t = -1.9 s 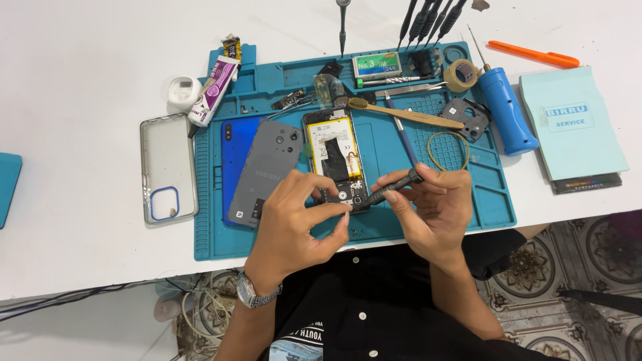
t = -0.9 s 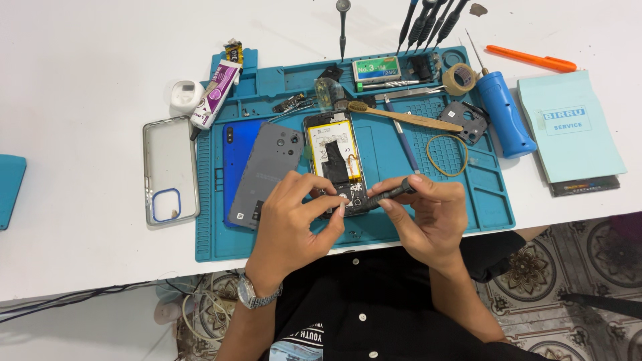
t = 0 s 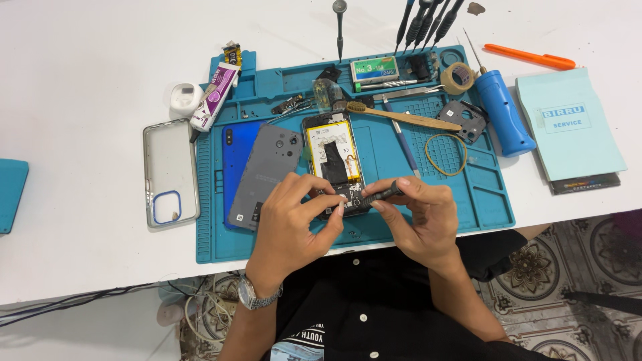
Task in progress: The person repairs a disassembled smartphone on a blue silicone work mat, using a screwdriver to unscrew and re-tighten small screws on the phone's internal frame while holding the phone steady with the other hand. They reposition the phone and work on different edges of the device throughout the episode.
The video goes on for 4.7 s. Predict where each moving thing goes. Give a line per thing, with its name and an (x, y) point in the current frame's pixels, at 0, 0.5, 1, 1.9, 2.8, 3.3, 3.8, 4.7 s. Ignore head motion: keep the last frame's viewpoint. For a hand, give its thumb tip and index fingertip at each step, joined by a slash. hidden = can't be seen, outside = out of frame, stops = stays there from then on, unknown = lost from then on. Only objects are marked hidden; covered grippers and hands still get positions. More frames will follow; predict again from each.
dark precision screwdriver: (380, 196) (380, 195) (380, 195) (379, 195) (360, 213) (359, 214) (359, 204) (362, 201)
left hand: (340, 211)/(339, 202) (340, 211)/(339, 203) (339, 211)/(340, 203) (340, 210)/(341, 202) (340, 209)/(340, 202) (339, 209)/(340, 200) (321, 195)/(322, 185) (304, 195)/(312, 187)
right hand: (377, 203)/(401, 179) (377, 204)/(400, 179) (376, 205)/(400, 181) (377, 203)/(399, 178) (359, 223)/(358, 213) (358, 223)/(360, 207) (347, 216)/(359, 192) (354, 220)/(370, 195)

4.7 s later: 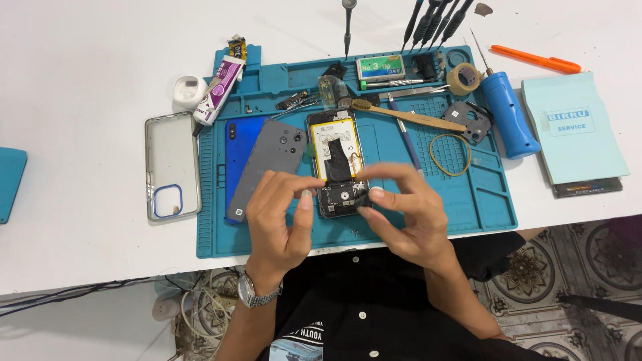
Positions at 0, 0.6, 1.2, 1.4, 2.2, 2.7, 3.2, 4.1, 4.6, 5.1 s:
dark precision screwdriver: (367, 199) (370, 201) (369, 202) (368, 204) (377, 198) (398, 190) (392, 196) (388, 198) (366, 202) (365, 206)
left hand: (310, 191)/(318, 184) (309, 191)/(318, 188) (310, 191)/(319, 190) (310, 192)/(319, 192) (314, 192)/(321, 194) (359, 224)/(343, 202) (352, 214)/(345, 204) (356, 218)/(342, 191) (313, 207)/(321, 185) (315, 208)/(324, 194)
right hand: (358, 217)/(376, 193) (357, 212)/(372, 193) (356, 217)/(373, 194) (359, 215)/(374, 195) (364, 213)/(381, 186) (397, 194)/(436, 172) (392, 200)/(431, 179) (388, 204)/(424, 183) (366, 211)/(383, 193) (363, 214)/(379, 198)

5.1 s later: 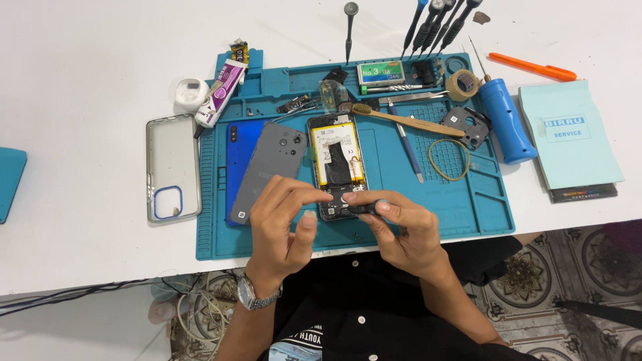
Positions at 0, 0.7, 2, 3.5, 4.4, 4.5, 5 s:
dark precision screwdriver: (365, 209) (358, 209) (359, 211) (359, 187) (355, 205) (355, 206) (367, 199)
left hand: (316, 210)/(325, 197) (321, 211)/(326, 199) (339, 232)/(336, 205) (335, 255)/(319, 175) (342, 249)/(324, 173) (343, 252)/(328, 178) (346, 246)/(342, 188)
right hand: (363, 217)/(379, 201) (358, 218)/(365, 204) (353, 234)/(362, 203) (346, 242)/(368, 178) (353, 223)/(359, 199) (356, 216)/(364, 201) (359, 210)/(377, 189)

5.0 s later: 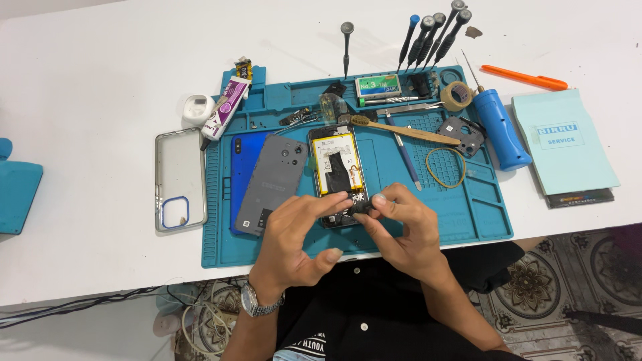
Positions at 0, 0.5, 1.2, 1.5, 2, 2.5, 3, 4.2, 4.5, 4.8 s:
dark precision screwdriver: (365, 206) (411, 188) (423, 191) (422, 189) (441, 196) (388, 217) (376, 221) (396, 214) (391, 223) (391, 223)
opened smartphone with exposed battery: (339, 174) (339, 174) (354, 174) (353, 178) (364, 194) (353, 193) stops
bamboo toothbrush: (406, 130) (406, 130) (417, 134) (424, 139) stops
slim blue and silver pry tool: (403, 150) (403, 150) (411, 150) stops
small black and silver phone part: (357, 115) (357, 115) (377, 118) (389, 122) stops
left hand: (344, 251)/(341, 195) (369, 212)/(330, 169) (368, 208)/(360, 160) (346, 221)/(363, 176) (373, 230)/(370, 180) (348, 222)/(344, 180) (353, 258)/(351, 242) (357, 247)/(347, 234) stops
right hand: (358, 217)/(374, 196) (417, 190)/(454, 177) (430, 190)/(469, 180) (430, 189)/(464, 182) (457, 194)/(486, 198) (399, 209)/(411, 198) (380, 212)/(388, 199) (414, 207)/(435, 195) (408, 219)/(432, 207) (408, 219)/(432, 207)

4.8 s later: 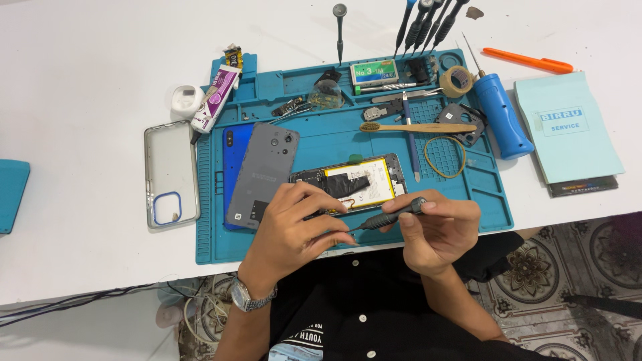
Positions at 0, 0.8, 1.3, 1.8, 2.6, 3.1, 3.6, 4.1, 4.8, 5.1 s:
dark precision screwdriver: (388, 217) (387, 220) (377, 221) (391, 217) (384, 222) (433, 177) (461, 166) stops
left hand: (352, 245)/(341, 230) (351, 242)/(342, 231) (350, 241)/(340, 229) (348, 248)/(336, 233) (348, 242)/(336, 228) (358, 238)/(341, 204) (359, 239)/(344, 211) stops
right hand: (405, 213)/(430, 200) (403, 218)/(427, 207) (373, 230)/(406, 212) (388, 227)/(429, 203) (381, 229)/(418, 206) (425, 178)/(468, 163) (453, 163)/(497, 159) (455, 164)/(500, 151) stops

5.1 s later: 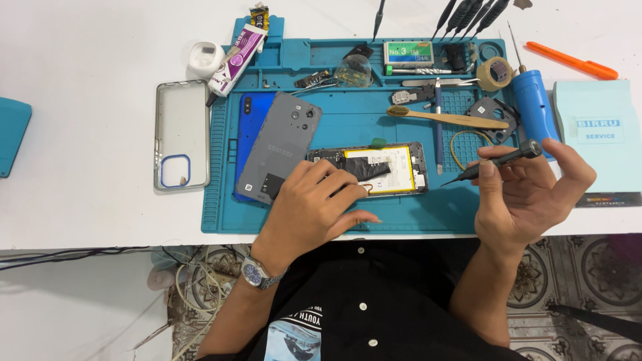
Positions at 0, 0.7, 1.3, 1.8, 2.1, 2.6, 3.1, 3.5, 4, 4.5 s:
dark precision screwdriver: (495, 163) (472, 176) (468, 180) (466, 175) stops
left hand: (375, 223)/(358, 196) (375, 220)/(358, 194) (374, 218)/(359, 194) (373, 213)/(360, 193) stops
right hand: (488, 159)/(540, 150) (461, 171)/(519, 154) (463, 183)/(510, 168) (462, 177)/(507, 165) (458, 178)/(503, 164) (453, 179)/(496, 163) stops

